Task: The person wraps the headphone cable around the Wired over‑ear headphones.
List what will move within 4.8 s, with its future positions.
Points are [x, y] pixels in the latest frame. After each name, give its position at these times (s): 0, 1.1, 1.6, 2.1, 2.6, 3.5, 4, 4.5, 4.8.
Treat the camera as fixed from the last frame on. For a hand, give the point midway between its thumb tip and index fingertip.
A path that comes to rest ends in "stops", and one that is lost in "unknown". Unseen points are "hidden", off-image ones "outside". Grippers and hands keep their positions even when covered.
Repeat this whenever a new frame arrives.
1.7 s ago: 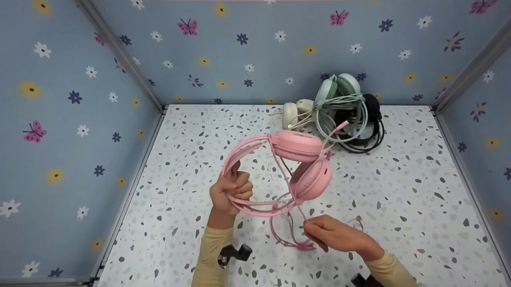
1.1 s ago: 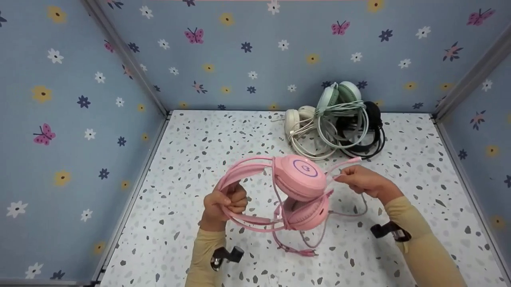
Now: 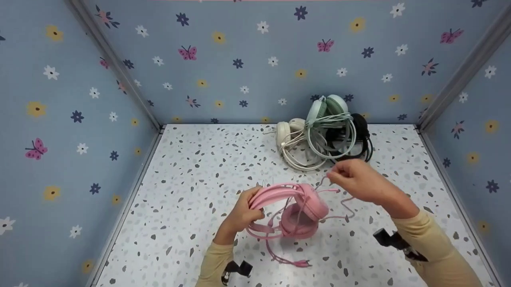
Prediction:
pink wired over-ear headphones: [291, 210] [278, 183] [268, 181] [276, 210] [282, 225] [295, 230] [291, 211] [282, 211] [277, 195]
left hand: [258, 204] [245, 187] [222, 193] [227, 207] [238, 211] [260, 218] [261, 208] [254, 202] [246, 193]
right hand: [323, 172] [298, 218] [310, 222] unknown

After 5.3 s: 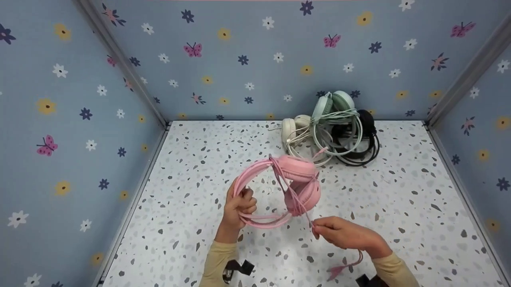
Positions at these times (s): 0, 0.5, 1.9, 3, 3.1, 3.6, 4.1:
pink wired over-ear headphones: [281, 191] [281, 206] [304, 234] [297, 212] [293, 210] stops
left hand: [243, 189] [239, 205] [268, 225] [270, 206] stops
right hand: [312, 229] [316, 224] [310, 201] [296, 182] [293, 180] [282, 187] [292, 180]

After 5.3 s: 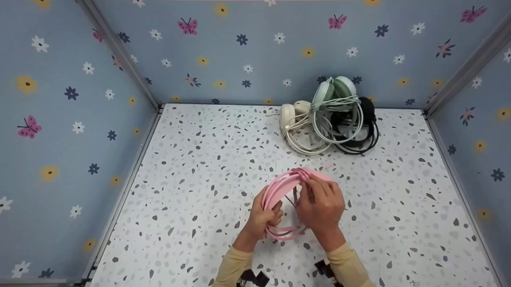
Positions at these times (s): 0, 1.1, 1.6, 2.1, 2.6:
pink wired over-ear headphones: [292, 201] [291, 172] [277, 152] [284, 133] [301, 145]
left hand: [274, 199] [260, 180] [248, 166] [264, 153] [286, 163]
right hand: [299, 176] [322, 203] [319, 223] [324, 232] [320, 233]

